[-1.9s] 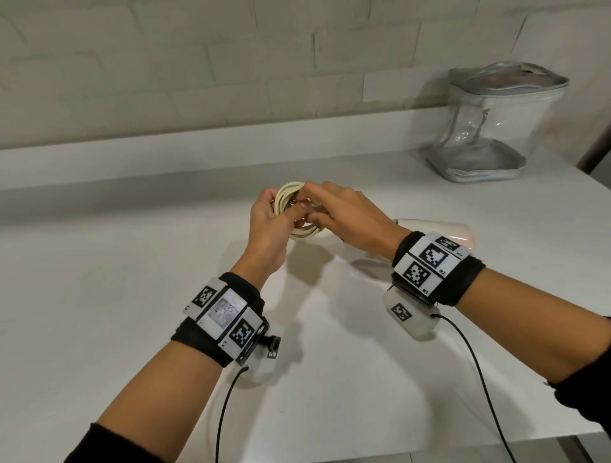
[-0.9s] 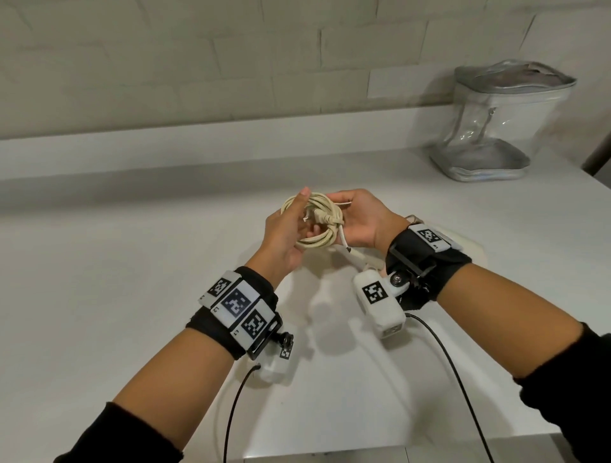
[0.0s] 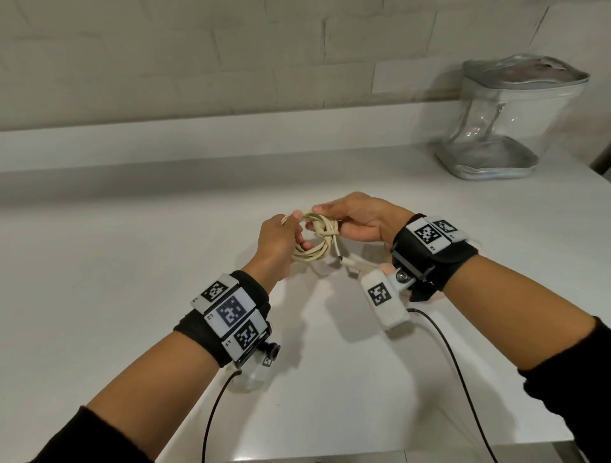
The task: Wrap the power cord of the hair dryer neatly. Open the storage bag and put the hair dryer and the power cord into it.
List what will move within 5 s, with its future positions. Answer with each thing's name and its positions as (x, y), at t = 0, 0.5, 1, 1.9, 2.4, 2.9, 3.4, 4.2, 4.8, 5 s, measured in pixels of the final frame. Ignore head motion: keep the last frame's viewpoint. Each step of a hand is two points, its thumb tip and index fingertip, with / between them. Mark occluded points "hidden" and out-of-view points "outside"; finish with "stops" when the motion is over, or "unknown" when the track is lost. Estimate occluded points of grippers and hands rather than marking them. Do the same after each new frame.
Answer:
coiled cream power cord: (315, 237) (313, 254) (306, 241) (298, 245) (294, 247) stops
white and pink hair dryer: (463, 243) (463, 243) (463, 243) (463, 243) (418, 248) (404, 249) stops
left hand: (297, 211)/(302, 228) (294, 238)/(302, 241) (291, 259)/(294, 262) unknown
right hand: (312, 212)/(307, 216) (305, 248)/(297, 235) (281, 275)/(284, 225) unknown

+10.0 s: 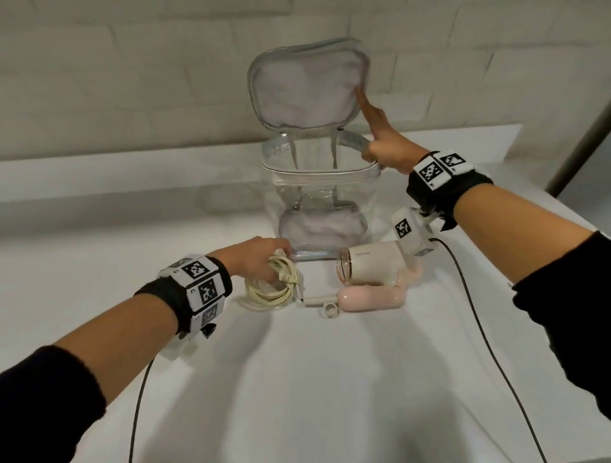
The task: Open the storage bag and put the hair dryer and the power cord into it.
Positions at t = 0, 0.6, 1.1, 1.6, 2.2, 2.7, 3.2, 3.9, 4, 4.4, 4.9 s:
coiled cream power cord: (273, 284) (289, 298) (293, 293) (293, 288) (284, 278) (312, 265) (321, 274) (319, 274) (307, 268) (204, 135) (288, 137)
white and pink hair dryer: (376, 275) (380, 277) (375, 273) (377, 276) (382, 287) (382, 287) (385, 288) (372, 269) (366, 262) (320, 123) (343, 144)
left hand: (282, 286)/(291, 258) (333, 277)/(302, 285) (377, 323)/(346, 301) (363, 329)/(338, 314) (294, 257)/(246, 249) (329, 291)/(336, 276) (371, 341)/(354, 283) (343, 317)/(328, 296) (326, 312)/(314, 287) (263, 167)/(275, 151) (307, 161)/(297, 149)
right hand: (365, 154)/(356, 87) (361, 155)/(353, 87) (359, 157)/(351, 88) (360, 157)/(350, 89) (358, 157)/(348, 90) (359, 156)/(351, 90) (357, 154)/(350, 90) (330, 134)/(326, 106) (339, 137)/(327, 100) (354, 121)/(335, 104) (364, 75)/(335, 98)

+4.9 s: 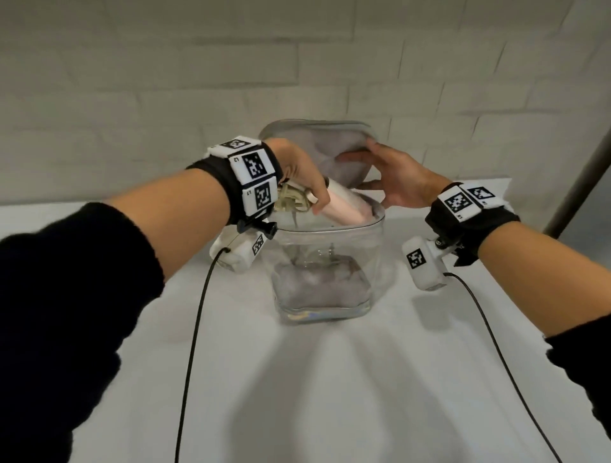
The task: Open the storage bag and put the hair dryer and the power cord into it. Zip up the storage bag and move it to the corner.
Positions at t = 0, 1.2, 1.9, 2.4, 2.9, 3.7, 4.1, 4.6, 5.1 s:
coiled cream power cord: (293, 198) (302, 278) (282, 271) (277, 268) stops
white and pink hair dryer: (344, 203) (350, 267) (328, 279) stops
clear storage bag with silver lid: (323, 250) (330, 253) (318, 253) (317, 253) (313, 259) (314, 254) (310, 256) stops
left hand: (310, 217)/(301, 206) (323, 269)/(329, 262) (301, 252)/(291, 253) (309, 220)/(312, 217) (239, 192)/(246, 191) (268, 190)/(276, 197) (248, 231)/(249, 246) (240, 235)/(253, 252) (243, 236)/(256, 252)
right hand: (363, 143)/(336, 160) (337, 176)/(327, 159) (362, 207)/(342, 153) (351, 184)/(364, 161) (296, 269)/(299, 191) (300, 246)/(313, 210) (288, 244)/(307, 220) (303, 258)/(299, 207) (285, 257)/(295, 212)

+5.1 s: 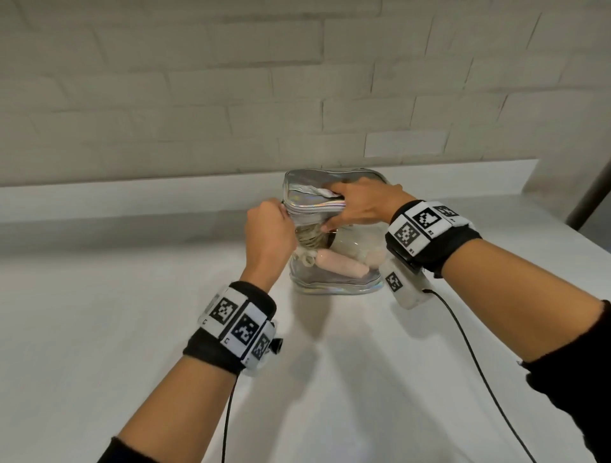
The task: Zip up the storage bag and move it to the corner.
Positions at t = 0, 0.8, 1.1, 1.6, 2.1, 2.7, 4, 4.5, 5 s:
clear storage bag with silver lid: (336, 233) (341, 231) (340, 231) (341, 231) (341, 232) (343, 233) (347, 225) stops
left hand: (275, 210)/(288, 225) (340, 238)/(343, 185) (337, 228)/(351, 188) (338, 231)/(352, 192) (341, 230)/(353, 193) (346, 228)/(357, 195) (335, 199)/(347, 196) unknown
right hand: (315, 230)/(321, 189) (375, 149)/(367, 146) (370, 170)/(362, 182) (357, 177)/(348, 190) (394, 164)/(385, 167) (417, 179)/(411, 187) unknown

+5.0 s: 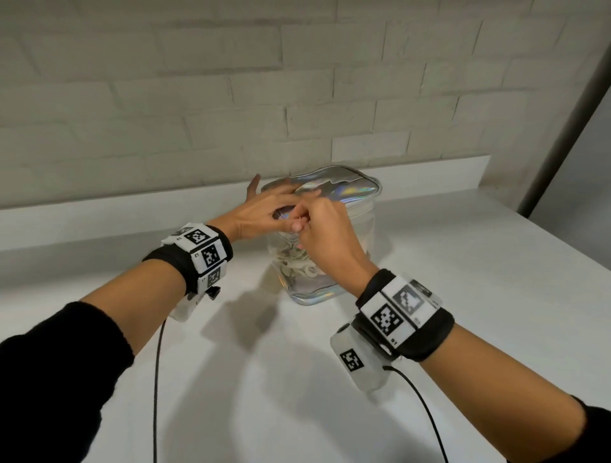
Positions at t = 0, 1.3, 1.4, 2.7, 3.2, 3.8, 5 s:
left hand: (308, 227)/(322, 192) (303, 238)/(313, 197) (300, 239)/(312, 201) (330, 230)/(350, 192) (324, 226)/(346, 191) (331, 224)/(347, 192) (336, 221)/(354, 195)
right hand: (304, 225)/(293, 229) (324, 210)/(335, 225) (345, 203)/(359, 214) (376, 191)/(381, 194) (388, 173)/(378, 172) (389, 182)/(383, 192) (380, 202)/(391, 204)

